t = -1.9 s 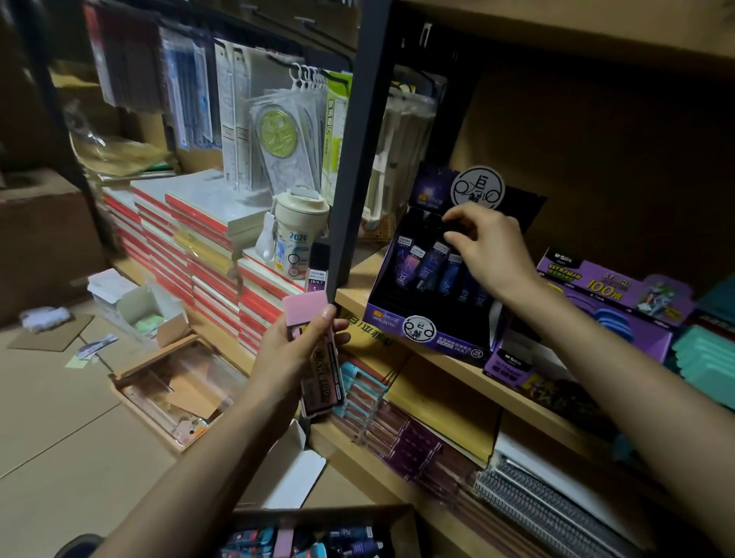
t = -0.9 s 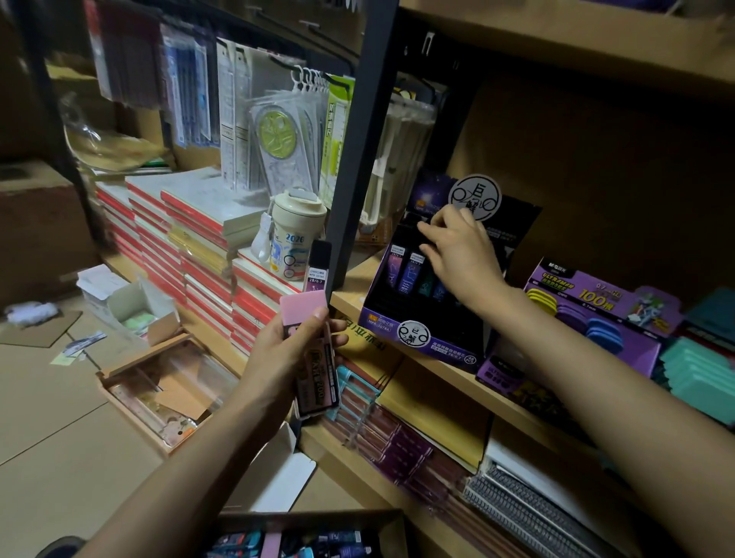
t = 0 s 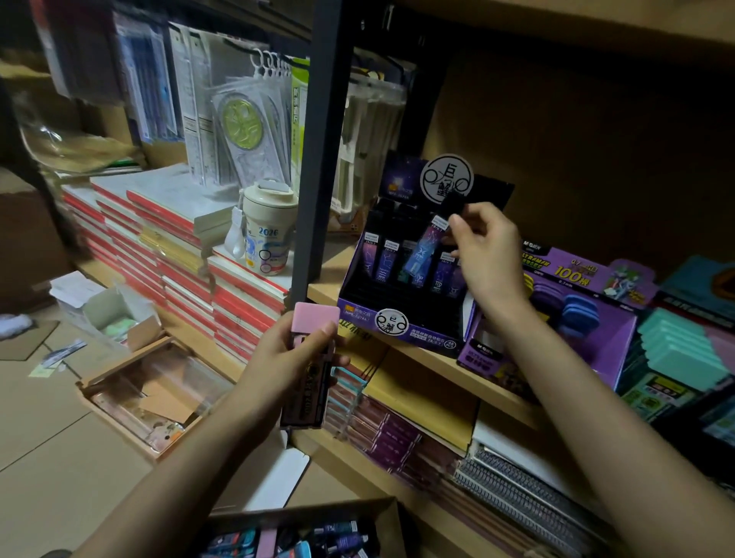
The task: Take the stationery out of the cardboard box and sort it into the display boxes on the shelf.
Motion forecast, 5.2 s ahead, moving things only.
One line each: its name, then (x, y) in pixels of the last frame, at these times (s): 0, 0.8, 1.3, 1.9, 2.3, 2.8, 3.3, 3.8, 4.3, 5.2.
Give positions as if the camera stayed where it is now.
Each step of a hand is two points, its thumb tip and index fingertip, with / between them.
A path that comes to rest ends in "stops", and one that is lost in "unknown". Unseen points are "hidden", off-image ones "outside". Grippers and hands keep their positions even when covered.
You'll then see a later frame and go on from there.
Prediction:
blue-pink lead tube with black cap: (426, 245) (406, 264) stops
wide pink lead case: (310, 365) (307, 363) (387, 386) outside (717, 371) (705, 375) (708, 376) (717, 367) (698, 379) (690, 372)
left hand: (329, 323)/(335, 317) (325, 325)/(330, 312) (407, 354)/(420, 329) (643, 406)/(603, 354) (623, 442)/(562, 376) (601, 435)/(565, 374) (602, 436)/(564, 374) (601, 436)/(564, 373) (597, 434)/(563, 374) (560, 468)/(528, 433)
right hand: (454, 214)/(449, 215) (422, 239)/(420, 242) (443, 348)/(431, 345) outside outside outside outside outside outside (669, 456)/(657, 438)

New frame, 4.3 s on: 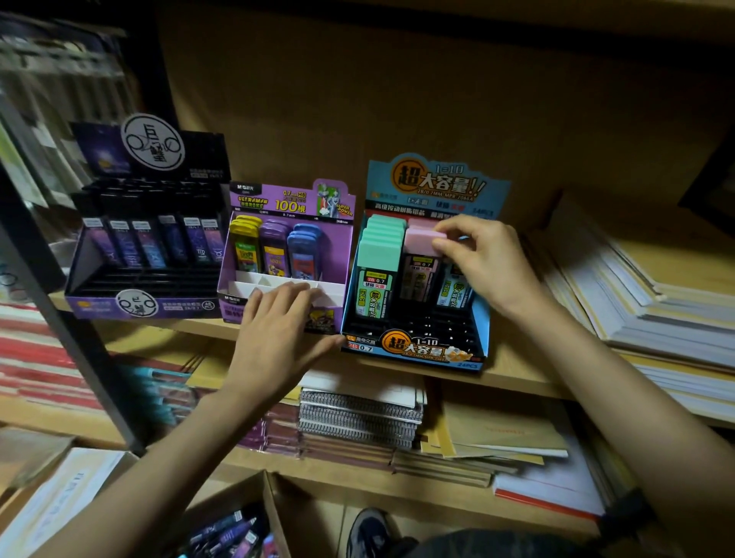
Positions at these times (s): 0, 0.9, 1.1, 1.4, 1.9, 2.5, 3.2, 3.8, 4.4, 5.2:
blue cartoon lead case: hidden hidden hidden hidden outside outside outside outside outside (177, 397)
wide pink lead case: hidden hidden hidden hidden outside outside outside outside outside (96, 442)
pink-purple lead tube with black cap: hidden hidden hidden hidden hidden hidden outside outside (148, 547) (31, 366)
wide light blue lead case: hidden hidden hidden hidden hidden outside outside outside (141, 550) (18, 369)
dark purple lead tube with black cap: hidden hidden hidden hidden hidden hidden outside outside outside (7, 435)
yellow cartoon lead case: hidden hidden hidden hidden hidden hidden outside hidden hidden (43, 491)
left hand: (343, 337)/(318, 297) (274, 376)/(261, 358) (193, 507)/(187, 495) outside outside outside outside outside outside (55, 413)/(59, 387)
right hand: (434, 239)/(428, 227) (348, 330)/(345, 320) (262, 474)/(266, 466) outside outside outside outside outside outside (198, 397)/(197, 384)

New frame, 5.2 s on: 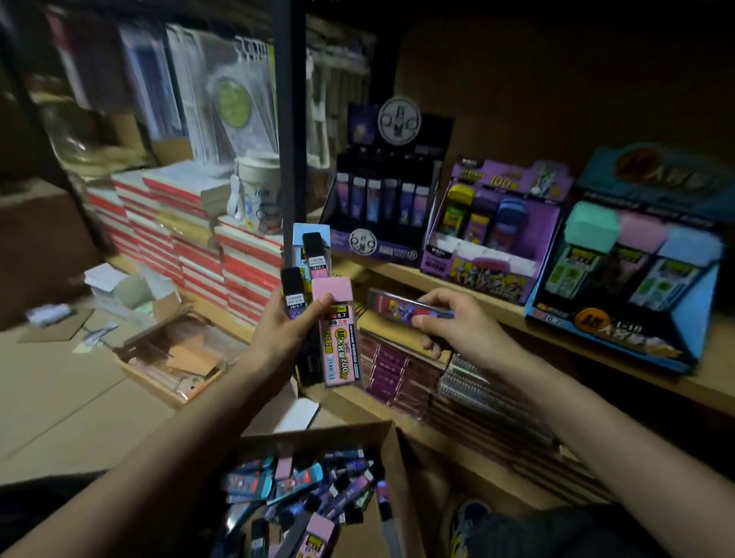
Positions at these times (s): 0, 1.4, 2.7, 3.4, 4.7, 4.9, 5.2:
blue cartoon lead case: (410, 311) (507, 215) (499, 233) stops
wide pink lead case: (336, 331) (378, 273) (383, 283) (415, 274) (622, 268) (622, 265) (622, 259)
pink-purple lead tube with black cap: (317, 265) (357, 201) (365, 211) (375, 227) (469, 260) (466, 259) (457, 257)
wide light blue lead case: (310, 265) (350, 202) (358, 210) (367, 216) (458, 238) (456, 236) (450, 230)
dark purple lead tube with black cap: (296, 306) (338, 251) (344, 259) (351, 260) (433, 285) (430, 284) (419, 282)
yellow cartoon lead case: (308, 351) (352, 284) (354, 294) (368, 298) (440, 318) (438, 317) (425, 316)
left hand: (327, 299)/(323, 286) (365, 241)/(359, 224) (371, 249)/(366, 231) (382, 248)/(375, 235) (466, 284)/(463, 261) (464, 284)/(461, 259) (454, 282)/(449, 255)
right hand: (411, 320)/(412, 310) (512, 198)/(517, 178) (510, 211)/(515, 202) (421, 246)/(421, 247) (636, 256)/(642, 269) (649, 245)/(657, 262) (494, 242)/(497, 249)

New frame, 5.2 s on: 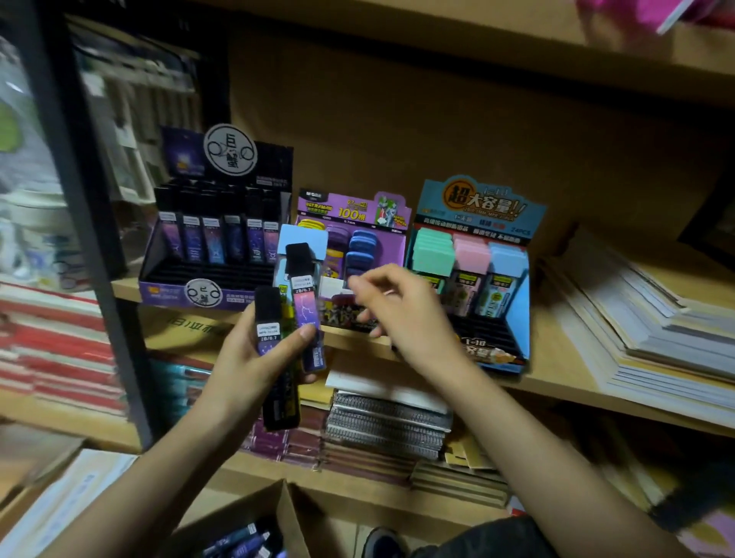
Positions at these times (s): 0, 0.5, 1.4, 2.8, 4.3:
pink-purple lead tube with black cap: (305, 307) (226, 290) (231, 232) (235, 242) (235, 242)
wide light blue lead case: (297, 274) (185, 260) (50, 235) (463, 270) (498, 289)
dark purple lead tube with black cap: (270, 339) (143, 323) outside (252, 340) (223, 331)
yellow cartoon lead case: (281, 380) (157, 369) (23, 349) (243, 388) (242, 380)
left hand: (309, 334)/(302, 301) (188, 309)/(187, 280) (49, 283)/(48, 257) (290, 336)/(292, 322) (242, 311)/(262, 314)
right hand: (347, 281)/(351, 288) (233, 260)/(234, 260) (232, 216)/(232, 205) (479, 249)/(476, 243) (336, 312)/(328, 305)

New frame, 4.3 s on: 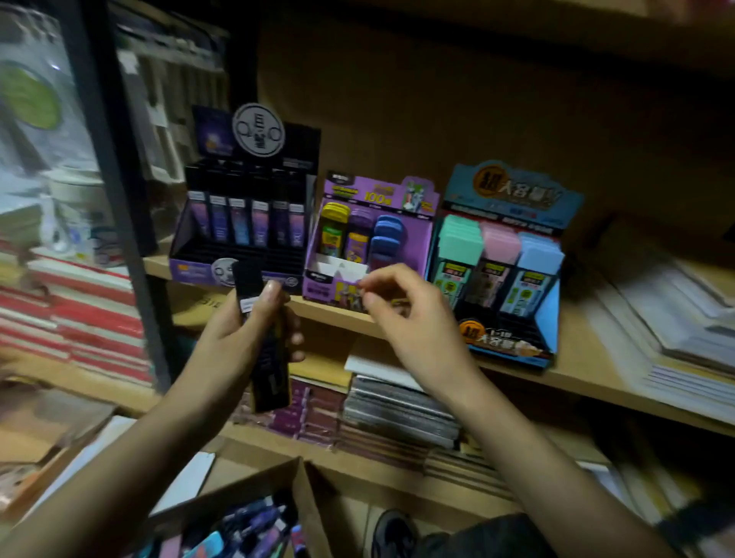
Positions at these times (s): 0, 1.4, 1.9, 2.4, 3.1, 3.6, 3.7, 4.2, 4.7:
dark purple lead tube with black cap: (253, 308) (271, 205) (293, 217) (296, 220) stops
yellow cartoon lead case: (270, 357) (107, 291) (88, 295) (148, 313) (347, 219) (334, 236) (335, 235) (323, 242) (323, 242)
left hand: (272, 289)/(290, 294) (104, 261)/(134, 249) (88, 264)/(118, 254) (149, 284)/(175, 269) (256, 286)/(248, 244) (254, 295)/(251, 248) (253, 296)/(252, 249) (179, 418)/(192, 406) outside
right hand: (363, 295)/(356, 287) (277, 164)/(275, 156) (282, 185)/(283, 176) (234, 197)/(230, 200) (354, 183)/(355, 178) (338, 206)/(347, 193) (335, 211)/(349, 194) (288, 294)/(285, 278) (263, 556)/(263, 557)

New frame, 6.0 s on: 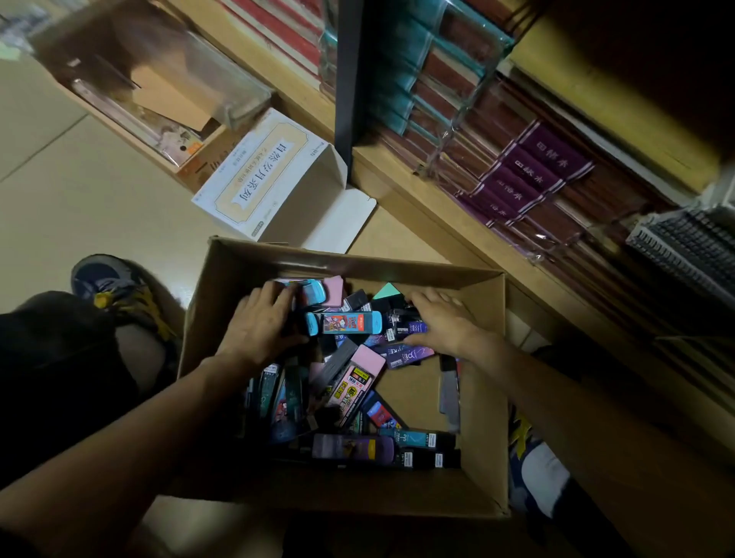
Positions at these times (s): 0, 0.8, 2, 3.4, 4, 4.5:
violet lead tube with black cap: (411, 328) (410, 304) hidden hidden hidden hidden
bunch of teal cartoon lead cases: (299, 293) (325, 306) hidden hidden hidden hidden
left hand: (305, 335)/(292, 284) (346, 320)/(334, 304) unknown
right hand: (401, 337)/(404, 292) (398, 297)/(401, 292) unknown

